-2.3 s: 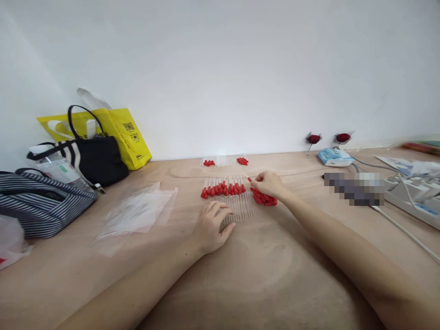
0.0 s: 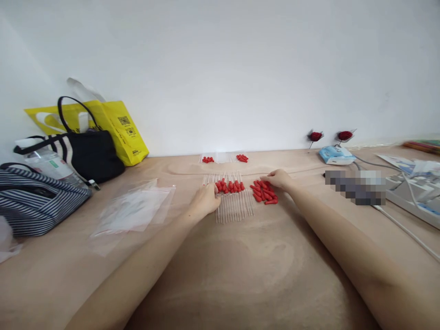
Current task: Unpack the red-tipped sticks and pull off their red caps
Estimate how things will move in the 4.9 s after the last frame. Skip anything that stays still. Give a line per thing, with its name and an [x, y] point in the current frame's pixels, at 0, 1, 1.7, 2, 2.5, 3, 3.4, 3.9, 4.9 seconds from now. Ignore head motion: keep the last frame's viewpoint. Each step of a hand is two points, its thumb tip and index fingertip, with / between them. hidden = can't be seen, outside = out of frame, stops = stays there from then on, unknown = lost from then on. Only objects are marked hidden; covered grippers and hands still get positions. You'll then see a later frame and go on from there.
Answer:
red rubber cap: hidden [243, 186] [245, 213] [245, 212] [244, 214] [246, 217] [253, 205] [271, 166] [268, 179]
clear glass stick: hidden hidden [234, 213] [234, 211] [234, 215] [235, 216] [212, 190] [208, 205] [211, 208]
left hand: [217, 197]/[218, 195] [208, 205]/[208, 204] [229, 210]/[235, 209] [232, 211]/[236, 210] [234, 213]/[234, 214] [233, 214]/[235, 215] [214, 188]/[217, 192] [217, 197]/[214, 198] [214, 201]/[210, 200]
right hand: [262, 179]/[266, 182] [243, 183]/[246, 183] [247, 214]/[254, 216] [246, 214]/[245, 212] [246, 215]/[245, 214] [249, 217]/[247, 217] [253, 206]/[254, 207] [271, 167]/[271, 170] [266, 177]/[268, 180]

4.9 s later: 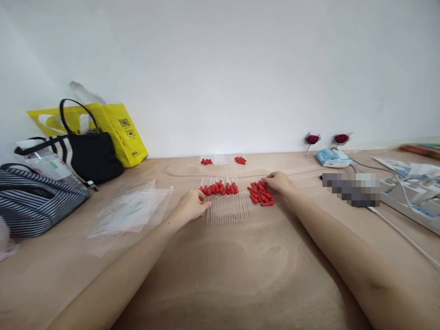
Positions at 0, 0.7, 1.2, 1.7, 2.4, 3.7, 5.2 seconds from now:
red rubber cap: hidden hidden [238, 182] [242, 201] [238, 218] [274, 187] hidden
clear glass stick: hidden hidden hidden [226, 199] [229, 218] [202, 201] [206, 210]
left hand: [211, 202]/[207, 202] [199, 209]/[196, 207] [197, 209]/[196, 208] [208, 212]/[209, 197] [229, 217]/[229, 217] [201, 207]/[202, 203] [204, 207]/[205, 205]
right hand: [263, 179]/[265, 182] [255, 176]/[256, 181] [234, 183]/[239, 186] [245, 202]/[246, 203] [242, 220]/[239, 219] [271, 187]/[273, 188] [241, 187]/[242, 190]

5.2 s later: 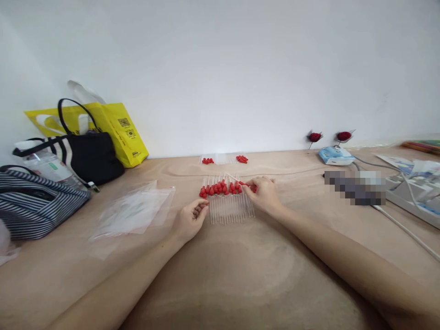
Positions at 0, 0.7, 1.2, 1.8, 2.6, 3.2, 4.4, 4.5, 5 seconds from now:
red rubber cap: [243, 184] [247, 214] [248, 217] [278, 177] [276, 182] hidden hidden hidden hidden
clear glass stick: [232, 178] [235, 215] [237, 218] [229, 189] [243, 199] hidden hidden hidden hidden
red rubber cap: hidden hidden hidden hidden hidden [205, 192] [231, 214] stops
clear glass stick: hidden hidden hidden hidden hidden [208, 182] [239, 213] stops
left hand: [207, 207]/[209, 205] [235, 215]/[238, 212] [232, 216]/[231, 217] [234, 191]/[238, 192] [240, 194]/[241, 191] [213, 195]/[208, 192] [231, 218]/[234, 212] [230, 216]/[230, 217] [226, 216]/[226, 220]
right hand: [245, 186]/[246, 189] [248, 220]/[245, 211] [252, 216]/[252, 217] [276, 180]/[277, 183] [272, 178]/[278, 187] [246, 185]/[249, 191] [244, 214]/[241, 212] [244, 216]/[242, 215] [245, 218]/[243, 217]

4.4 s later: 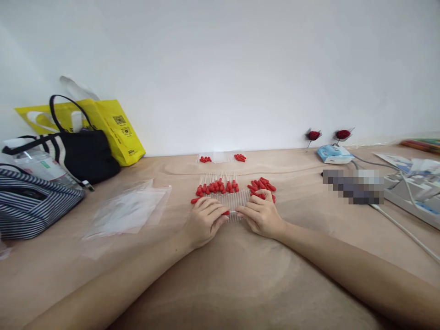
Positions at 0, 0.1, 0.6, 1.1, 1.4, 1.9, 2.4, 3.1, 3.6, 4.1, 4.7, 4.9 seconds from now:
red rubber cap: [226, 214] [226, 216] [225, 217] [188, 195] [188, 201] [189, 202] [189, 202] [189, 202] [189, 202] [189, 202] hidden hidden
clear glass stick: [235, 213] [236, 215] [235, 216] [250, 205] [248, 205] hidden hidden hidden hidden hidden hidden hidden
red rubber cap: hidden hidden hidden hidden hidden [201, 190] [200, 189] [225, 210] [227, 215] [226, 216] [187, 193] [190, 198]
clear glass stick: hidden hidden hidden hidden hidden hidden [204, 180] [241, 210] [237, 215] [236, 215] [248, 200] [245, 201]
left hand: [227, 217]/[230, 211] [226, 216]/[226, 217] [222, 216]/[222, 220] [191, 194]/[190, 195] [191, 192]/[189, 196] [205, 185]/[199, 194] [202, 186]/[199, 193] [226, 211]/[223, 213] [227, 215]/[226, 215] [223, 215]/[226, 217] [193, 191]/[187, 194] [191, 188]/[188, 195]
right hand: [240, 213]/[237, 211] [240, 215]/[238, 215] [241, 218]/[239, 217] [251, 200]/[246, 198] [250, 195]/[245, 194] [238, 204]/[242, 199] [242, 222]/[242, 202] [242, 212]/[239, 197] [242, 215]/[239, 213] [244, 216]/[243, 215] [251, 195]/[247, 195] [246, 199]/[245, 197]

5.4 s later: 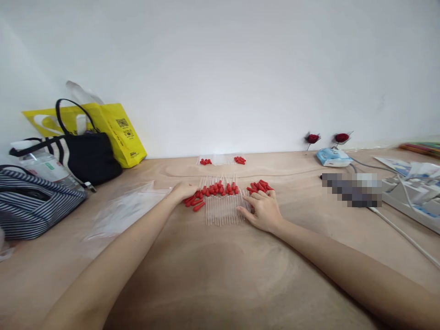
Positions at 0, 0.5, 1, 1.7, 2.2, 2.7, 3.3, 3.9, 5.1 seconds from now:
red rubber cap: [197, 191] [189, 186] [227, 213] [225, 218] [180, 187] [181, 195] hidden hidden [189, 181]
clear glass stick: hidden [196, 169] [236, 213] [235, 217] [251, 195] [246, 205] hidden hidden hidden
red rubber cap: hidden hidden hidden hidden hidden hidden [205, 190] [201, 191] [226, 223]
left hand: [201, 190]/[198, 197] [194, 182]/[192, 189] [227, 215]/[226, 215] [221, 216]/[225, 217] [184, 190]/[182, 186] [187, 193]/[186, 197] [207, 193]/[202, 190] [200, 193]/[198, 186] [225, 224]/[229, 225]
right hand: [239, 208]/[243, 200] [252, 197]/[251, 198] [240, 216]/[234, 209] [246, 216]/[241, 215] [257, 196]/[254, 197] [244, 203]/[246, 201] [247, 205]/[251, 203] [253, 202]/[254, 204] [239, 221]/[236, 221]

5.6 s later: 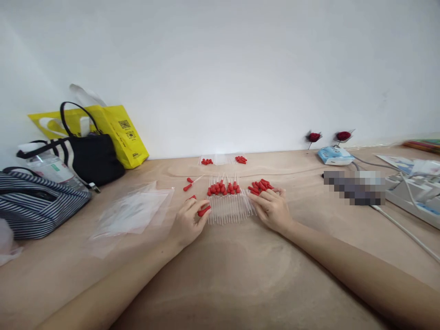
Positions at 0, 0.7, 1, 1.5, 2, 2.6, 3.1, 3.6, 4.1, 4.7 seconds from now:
red rubber cap: [204, 211] [214, 203] stops
red rubber cap: [188, 187] [186, 185] [186, 185] [189, 189] [226, 213] [226, 224] [193, 204] stops
clear glass stick: [197, 180] [197, 180] [196, 180] [202, 182] [235, 213] [235, 223] [254, 203] [251, 204] hidden hidden
left hand: [208, 210]/[209, 205] [190, 184]/[190, 183] [193, 187]/[190, 185] [193, 191]/[195, 189] [228, 215]/[229, 212] [228, 225]/[225, 227] [199, 203]/[200, 199] [188, 189]/[189, 188] [190, 181]/[192, 183] [204, 189]/[201, 191]
right hand: [254, 202]/[247, 197] [249, 201]/[249, 199] [245, 206]/[248, 200] [251, 198]/[252, 196] [239, 215]/[236, 212] [242, 223]/[239, 223] [255, 200]/[253, 201] [254, 197]/[250, 196] [244, 206]/[247, 200] [245, 205]/[250, 201]

